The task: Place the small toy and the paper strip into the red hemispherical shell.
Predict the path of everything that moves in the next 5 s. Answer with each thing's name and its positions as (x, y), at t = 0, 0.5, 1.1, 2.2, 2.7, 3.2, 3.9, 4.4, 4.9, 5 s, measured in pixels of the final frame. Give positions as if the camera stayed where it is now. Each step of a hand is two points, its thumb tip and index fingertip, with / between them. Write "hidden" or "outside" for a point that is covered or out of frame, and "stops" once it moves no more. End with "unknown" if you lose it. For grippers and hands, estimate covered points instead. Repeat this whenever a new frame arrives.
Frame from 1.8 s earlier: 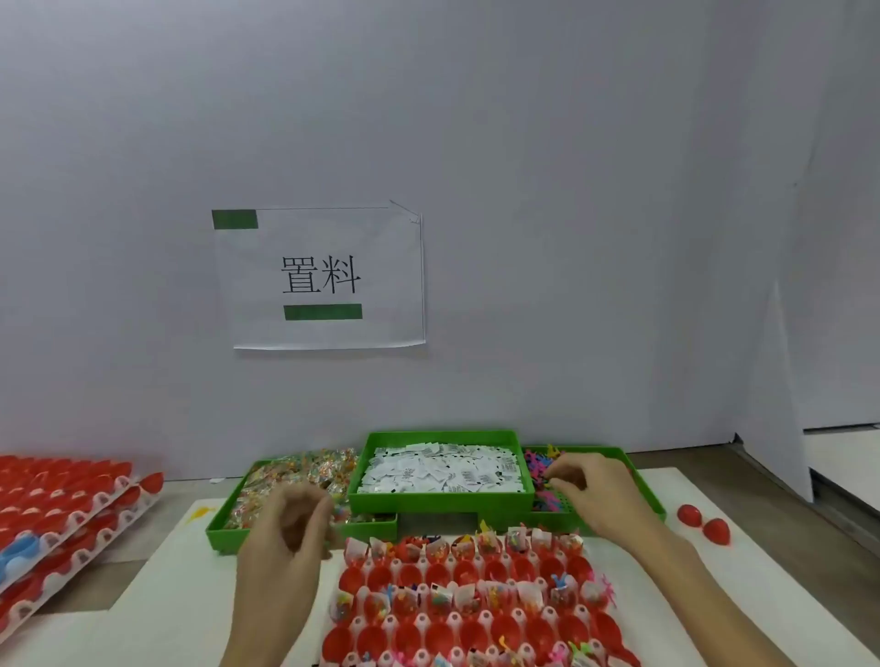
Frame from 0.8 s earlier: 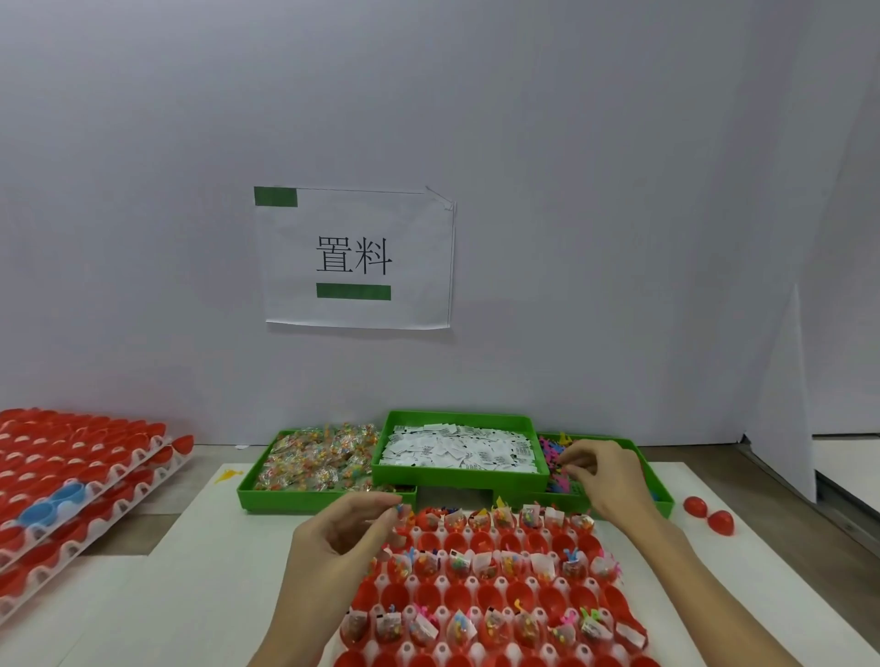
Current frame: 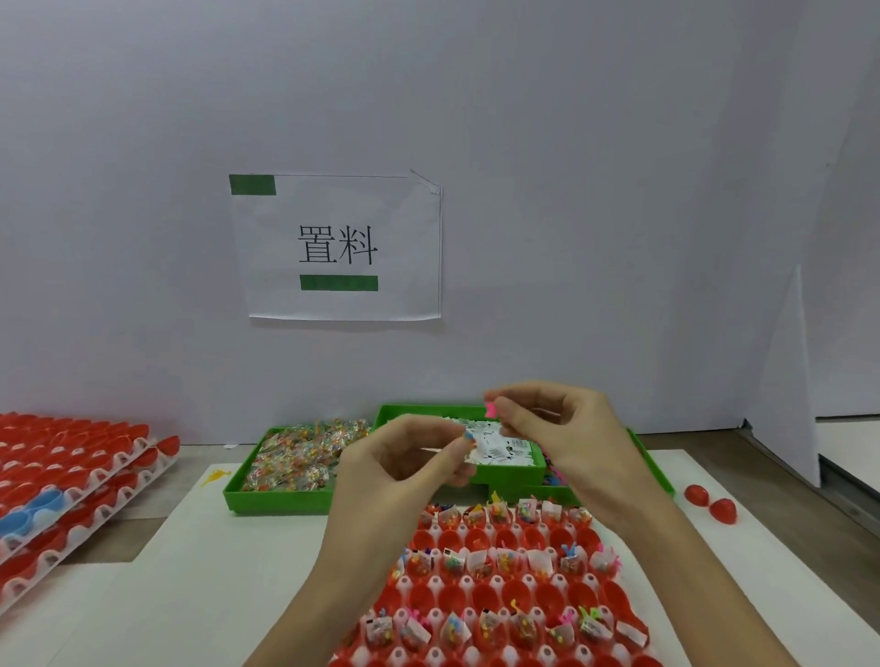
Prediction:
small clear packet of colorful pieces: (469, 439) (453, 423) (431, 423) (407, 446) (407, 449) (404, 450) (441, 464) (451, 457) stops
small pink toy: (491, 408) (457, 409) (426, 409) (402, 430) (405, 434) (404, 436) (434, 444) (442, 439) hidden hidden
white paper strip: hidden hidden hidden hidden hidden (493, 434) (450, 447) (453, 437) stops
left hand: (467, 447)/(465, 436) (454, 431)/(450, 418) (432, 427)/(430, 404) (405, 440)/(407, 432) (406, 442)/(409, 431) (405, 442)/(409, 432) (440, 453)/(442, 442) (451, 453)/(452, 440) (447, 449)/(448, 425) (446, 449)/(446, 421)
right hand: (498, 403)/(489, 396) (465, 419)/(464, 409) (474, 418)/(456, 413) (496, 453)/(494, 458) (463, 444)/(484, 451) (500, 433)/(485, 438) (452, 447)/(447, 443) (453, 449)/(457, 439) (459, 444)/(459, 434) (460, 447)/(458, 439)

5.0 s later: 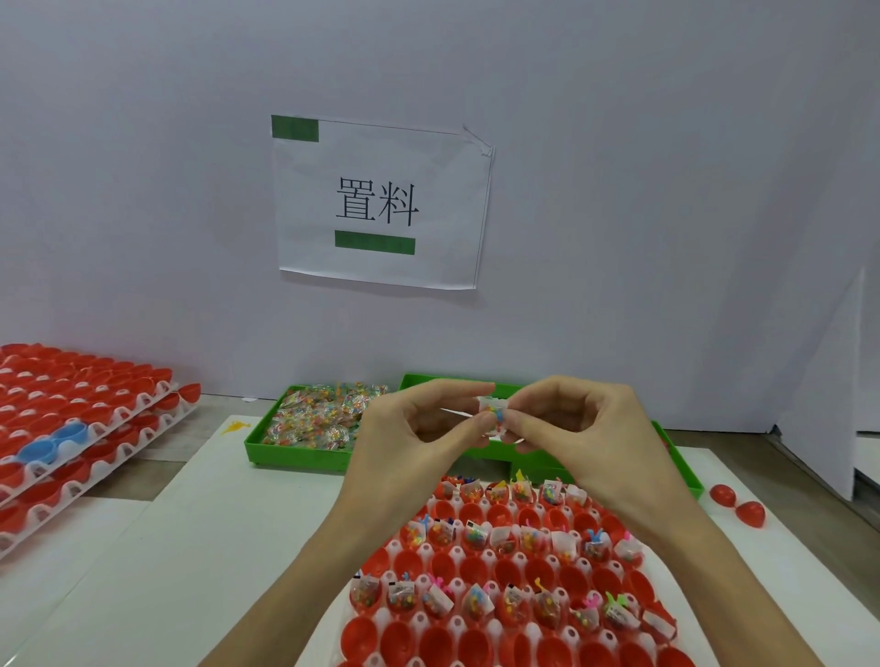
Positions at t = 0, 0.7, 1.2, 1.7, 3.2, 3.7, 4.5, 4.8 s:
small clear packet of colorful pieces: (496, 421) (500, 467) (455, 508) (360, 641) outside stops
white paper strip: (492, 404) (500, 450) (465, 489) (365, 620) hidden hidden hidden hidden
left hand: (490, 419)/(492, 390) (493, 455)/(487, 438) (454, 497)/(455, 476) (358, 629)/(360, 606) outside/(342, 659) (353, 489)/(340, 515) (322, 420)/(325, 426) (364, 468)/(367, 453)
right hand: (506, 418)/(504, 409) (508, 462)/(497, 432) (460, 502)/(464, 487) (366, 634)/(375, 614) outside/(356, 664) (551, 425)/(532, 433) (620, 443)/(604, 438) (610, 466)/(577, 450)

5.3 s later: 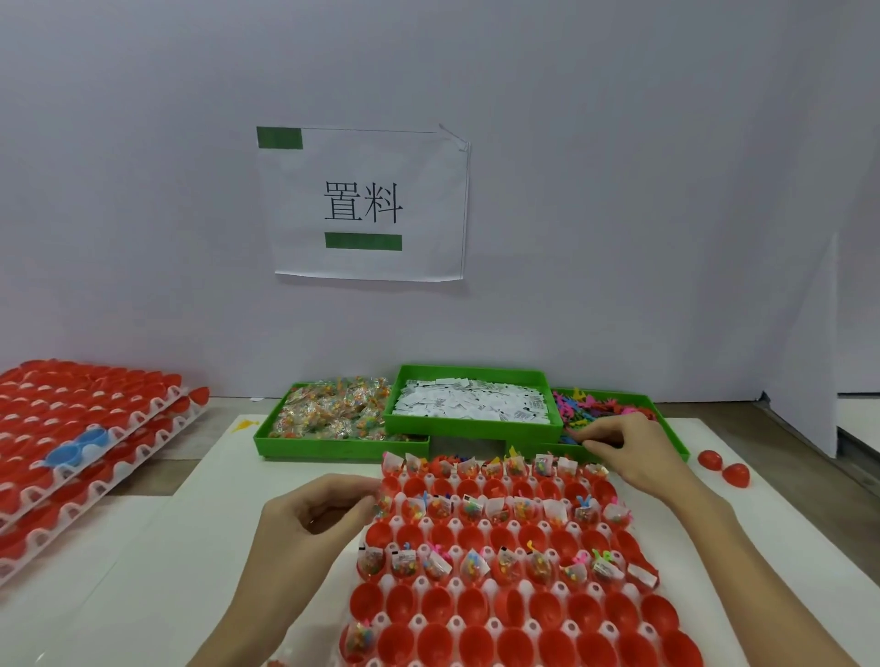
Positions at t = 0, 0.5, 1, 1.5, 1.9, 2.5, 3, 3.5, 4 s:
small clear packet of colorful pieces: (380, 502) (381, 502) (393, 503) (400, 516) (406, 527) (382, 510) (388, 510) (432, 507) hidden
small blue toy: hidden (575, 434) (547, 399) (421, 512) (409, 511) (379, 491) (381, 490) (431, 489) hidden
white paper strip: hidden hidden hidden hidden hidden hidden (485, 397) (484, 469) (502, 464)
left hand: (373, 505)/(384, 489) (375, 506)/(386, 489) (380, 504)/(395, 488) (420, 552)/(416, 532) (411, 536)/(407, 515) (376, 501)/(378, 493) (378, 507)/(379, 495) (434, 517)/(425, 501) (502, 481)/(489, 466)
right hand: (586, 443)/(573, 433) (582, 440)/(579, 433) (550, 382)/(546, 369) (417, 493)/(409, 473) (436, 442)/(429, 443) (490, 419)/(491, 422) (492, 391)/(491, 391) (491, 483)/(492, 475) (509, 475)/(505, 473)

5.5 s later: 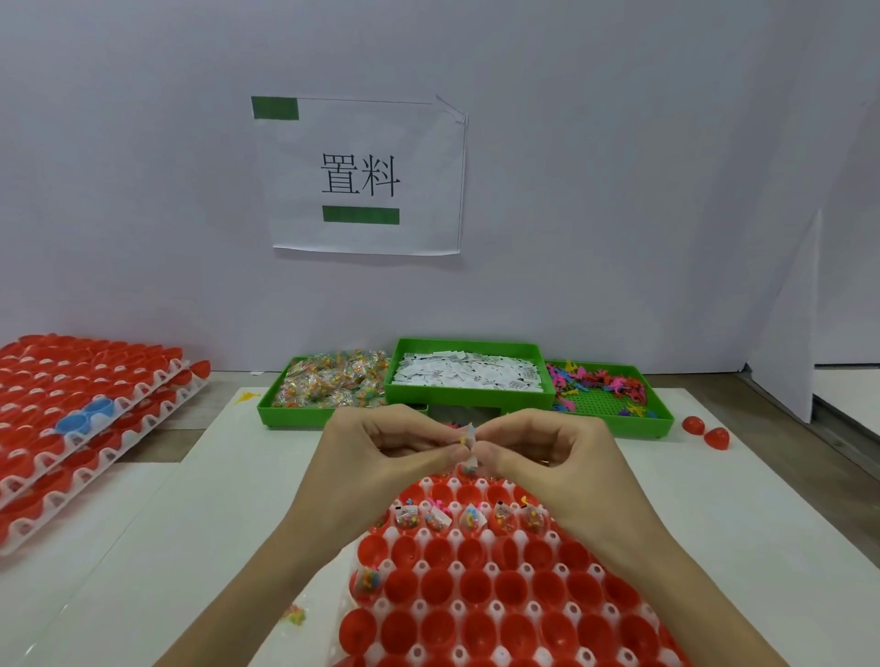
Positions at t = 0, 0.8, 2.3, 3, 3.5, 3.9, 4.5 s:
small clear packet of colorful pieces: (469, 458) (403, 575) (403, 581) stops
white paper strip: (467, 436) (409, 568) (407, 578) stops
small clear packet of colorful pieces: hidden hidden hidden hidden hidden (360, 388) (389, 464)
left hand: (468, 453)/(464, 430) (407, 567)/(402, 557) (410, 571)/(407, 563) (348, 389)/(357, 381) (376, 400)/(360, 407) (350, 400)/(355, 402) (384, 464)/(396, 448)
right hand: (479, 447)/(474, 438) (408, 570)/(407, 549) (464, 472)/(450, 487) (551, 422)/(530, 427) (564, 417)/(543, 419) (565, 419)/(544, 422) (489, 367)/(482, 366)

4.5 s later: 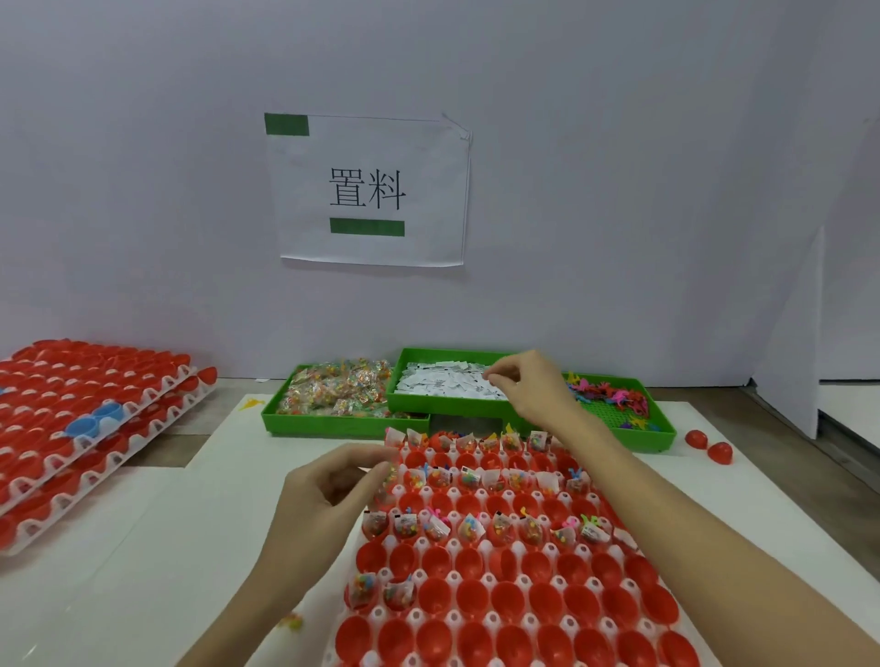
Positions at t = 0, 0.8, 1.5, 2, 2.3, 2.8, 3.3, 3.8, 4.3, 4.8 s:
small clear packet of colorful pieces: (389, 472) (379, 472) (408, 471) (416, 483) (413, 489) (414, 494) (415, 494) (442, 524) (433, 523) (436, 588)
white paper strip: hidden hidden (440, 438) (420, 484) (416, 485) (418, 490) (419, 490) (428, 501) (438, 512) (440, 583)
small purple toy: hidden hidden hidden hidden hidden hidden (600, 391) (439, 501) (437, 503) (441, 572)
left hand: (384, 472)/(396, 456) (373, 471)/(387, 450) (404, 480)/(401, 461) (416, 490)/(414, 463) (406, 492)/(405, 478) (409, 495)/(406, 483) (411, 497)/(409, 486) (436, 527)/(434, 510) (431, 525)/(427, 507) (432, 583)/(436, 566)
right hand: (491, 378)/(484, 376) (492, 382)/(501, 390) (442, 433)/(440, 432) (430, 468)/(420, 466) (565, 374)/(556, 379) (615, 426)/(642, 417) (602, 383)/(602, 386) (443, 490)/(441, 487) (438, 525)/(437, 507) (432, 587)/(442, 570)

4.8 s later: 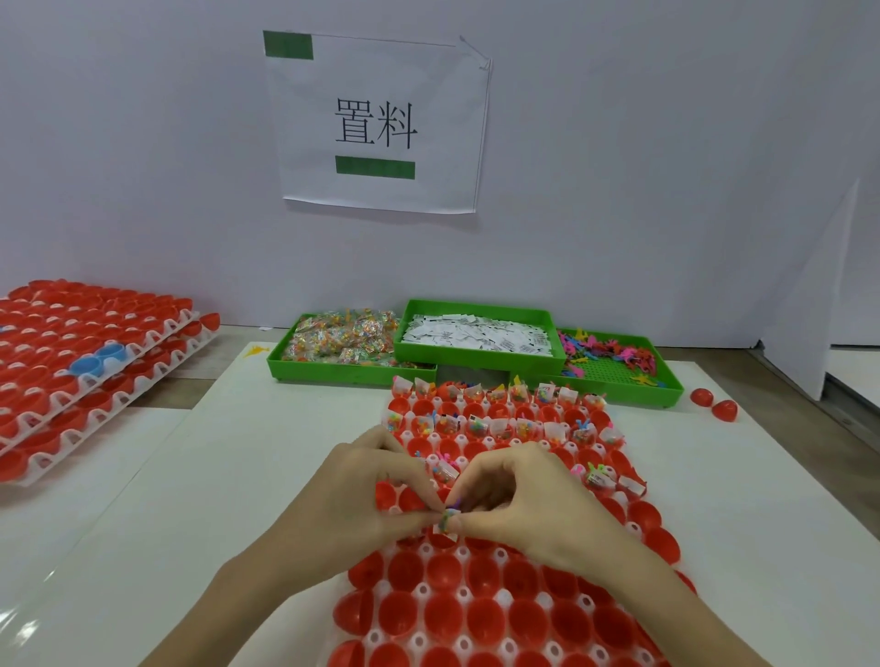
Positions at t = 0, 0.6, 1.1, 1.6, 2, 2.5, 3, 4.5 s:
small clear packet of colorful pieces: hidden hidden hidden hidden hidden hidden (366, 339) (422, 422)
left hand: (443, 520)/(448, 503) (429, 536)/(442, 528) (442, 536)/(440, 527) (454, 511)/(441, 515) (363, 361)/(374, 355) (373, 361)/(379, 360) (364, 339)/(371, 333) (419, 429)/(416, 419)
right hand: (443, 523)/(453, 509) (449, 530)/(446, 522) (450, 515)/(440, 515) (445, 489)/(446, 499) (505, 412)/(491, 430) (528, 396)/(515, 415) (552, 391)/(537, 401) (519, 344)/(525, 344)

